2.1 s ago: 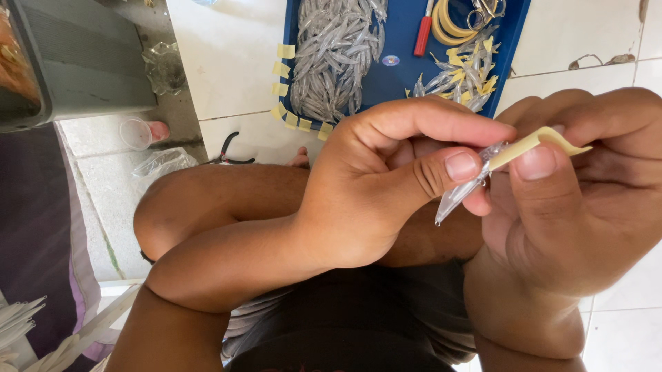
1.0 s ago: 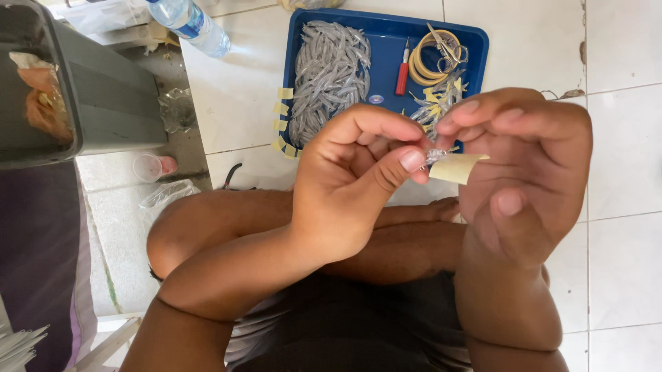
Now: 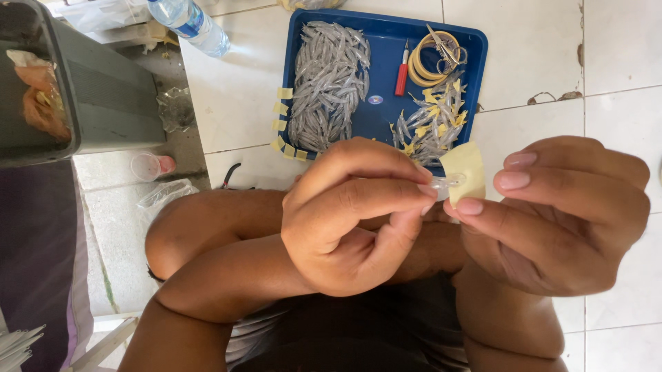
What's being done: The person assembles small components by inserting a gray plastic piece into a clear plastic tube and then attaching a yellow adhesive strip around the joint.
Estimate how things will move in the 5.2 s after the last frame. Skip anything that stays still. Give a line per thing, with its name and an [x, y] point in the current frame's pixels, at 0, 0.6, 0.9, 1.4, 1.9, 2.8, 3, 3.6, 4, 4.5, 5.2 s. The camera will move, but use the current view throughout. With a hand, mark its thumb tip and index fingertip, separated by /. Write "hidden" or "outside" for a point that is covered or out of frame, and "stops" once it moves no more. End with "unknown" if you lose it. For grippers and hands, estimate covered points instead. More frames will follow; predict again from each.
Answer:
clear plastic fishing lure: [437, 185] [416, 198] [392, 211] [398, 206] [400, 208] [402, 216] [402, 219] [394, 216] [404, 196] [438, 193] [441, 193]
yellow masking tape strip: [464, 173] [480, 180] [446, 189] [456, 198] [456, 199] [455, 200] [453, 202] [447, 192] [454, 214] [456, 189] [460, 180]
left hand: [420, 193]/[429, 194] [437, 194]/[442, 179] [426, 214]/[417, 184] [425, 219]/[412, 181] [432, 223]/[418, 186] [429, 227]/[419, 191] [426, 226]/[416, 195] [428, 228]/[412, 196] [434, 207]/[436, 186] [437, 202]/[437, 183] [437, 202]/[432, 188]
right hand: [463, 192]/[467, 198] [472, 173]/[490, 165] [451, 184]/[461, 173] [455, 185]/[469, 183] [451, 191]/[464, 185] [449, 188]/[459, 187] [444, 191]/[458, 189] [436, 195]/[445, 170] [446, 199]/[460, 201] [466, 210]/[470, 206] [460, 196]/[492, 191]

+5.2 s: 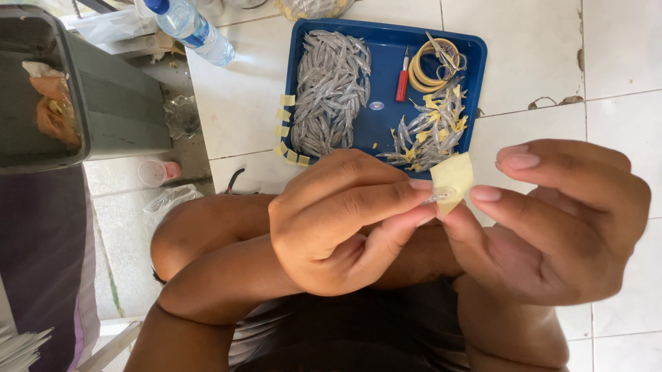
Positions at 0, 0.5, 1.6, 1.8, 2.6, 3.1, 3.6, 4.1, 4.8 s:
clear plastic fishing lure: [433, 195] [434, 197] [446, 222] [433, 207] [443, 211] [417, 210] [417, 208] [416, 199] [410, 199]
yellow masking tape strip: [453, 183] [451, 198] [463, 221] [455, 199] [464, 192] [469, 192] [464, 190] [468, 187] [458, 187]
left hand: [430, 205]/[425, 191] [433, 207]/[427, 189] [430, 220]/[439, 214] [424, 213]/[423, 198] [442, 213]/[438, 212] [446, 222]/[446, 216] [447, 215]/[444, 213] [440, 210]/[445, 209] [414, 213]/[436, 211]
right hand: [454, 199]/[485, 194] [473, 204]/[476, 206] [495, 191]/[487, 203] [476, 201]/[501, 209] [478, 206]/[486, 204] [471, 198]/[485, 194] [465, 196]/[481, 192] [473, 189]/[483, 190] [472, 188]/[478, 192]

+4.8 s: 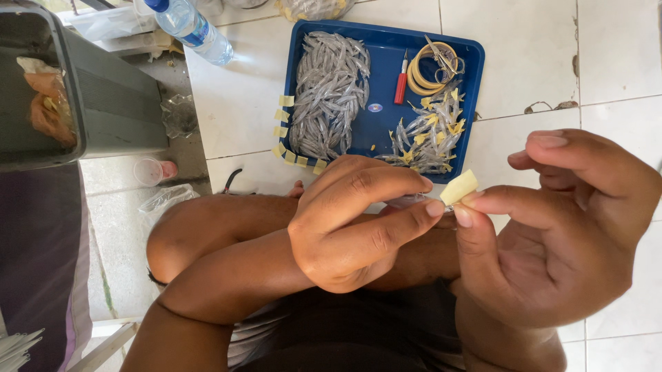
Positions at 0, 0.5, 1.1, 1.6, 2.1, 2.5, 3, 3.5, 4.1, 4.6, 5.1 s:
clear plastic fishing lure: [412, 199] [399, 187] [399, 185] [407, 186] [444, 200] hidden hidden hidden hidden hidden hidden
yellow masking tape strip: [459, 188] [449, 180] [451, 176] [460, 176] [454, 197] [447, 198] [452, 211] [435, 213] [441, 213] [430, 208] [434, 184]
left hand: [416, 213]/[437, 212] [416, 192]/[427, 199] [415, 190]/[429, 197] [414, 193]/[437, 196] [421, 188]/[437, 198] [417, 191]/[431, 193] [408, 202]/[430, 205] [396, 177]/[432, 202] [423, 207]/[436, 205] [375, 201]/[414, 199] [398, 195]/[419, 178]
right hand: [473, 189]/[479, 193] [450, 204]/[447, 186] [467, 199]/[456, 183] [464, 184]/[463, 186] [463, 185]/[461, 182] [464, 190]/[461, 202] [460, 201]/[450, 222] [474, 184]/[432, 226] [476, 184]/[428, 227] [453, 224]/[443, 237] [436, 187]/[438, 187]

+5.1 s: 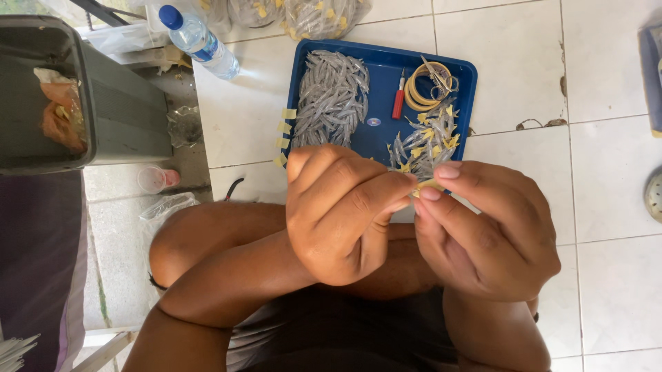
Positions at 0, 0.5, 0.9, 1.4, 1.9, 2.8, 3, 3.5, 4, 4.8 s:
clear plastic fishing lure: hidden [427, 216] [433, 221] [427, 208] [424, 178] [403, 133] hidden hidden hidden hidden
yellow masking tape strip: [427, 187] [442, 218] [454, 215] [433, 210] [430, 180] [417, 125] [426, 134] [442, 135] hidden hidden
left hand: [394, 194]/[414, 182] [410, 211]/[433, 204] [404, 212]/[430, 212] [416, 213]/[423, 217] [409, 183]/[425, 190] [394, 135]/[401, 133] [402, 141]/[411, 144] [331, 91]/[327, 81] [351, 143]/[339, 138] [345, 124]/[347, 127]
right hand: [429, 191]/[431, 191] [436, 188]/[442, 200] [449, 166]/[450, 172] [444, 209]/[437, 201] [441, 173]/[431, 175] [426, 145]/[453, 102] [415, 138]/[438, 115] [448, 137]/[437, 131] [369, 186]/[368, 175] [367, 179]/[366, 183]

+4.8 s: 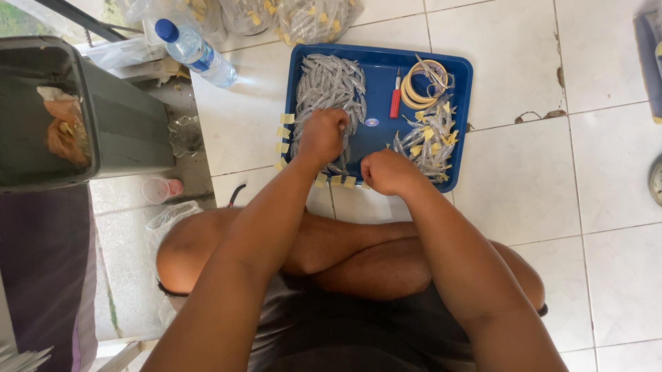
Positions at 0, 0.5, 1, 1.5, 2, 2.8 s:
clear plastic fishing lure: [342, 129] [363, 83] [411, 131] [441, 172] stops
yellow masking tape strip: [365, 185] [374, 143] [465, 160] [478, 170] [467, 164] [461, 161]
left hand: [343, 125]/[346, 128] [365, 85]/[373, 71] [412, 140]/[413, 116] [432, 185]/[449, 158] stops
right hand: [368, 179]/[367, 182] [377, 139]/[376, 134] [469, 154]/[476, 130] [478, 173]/[488, 159] [470, 163]/[490, 157] [464, 160]/[485, 157]

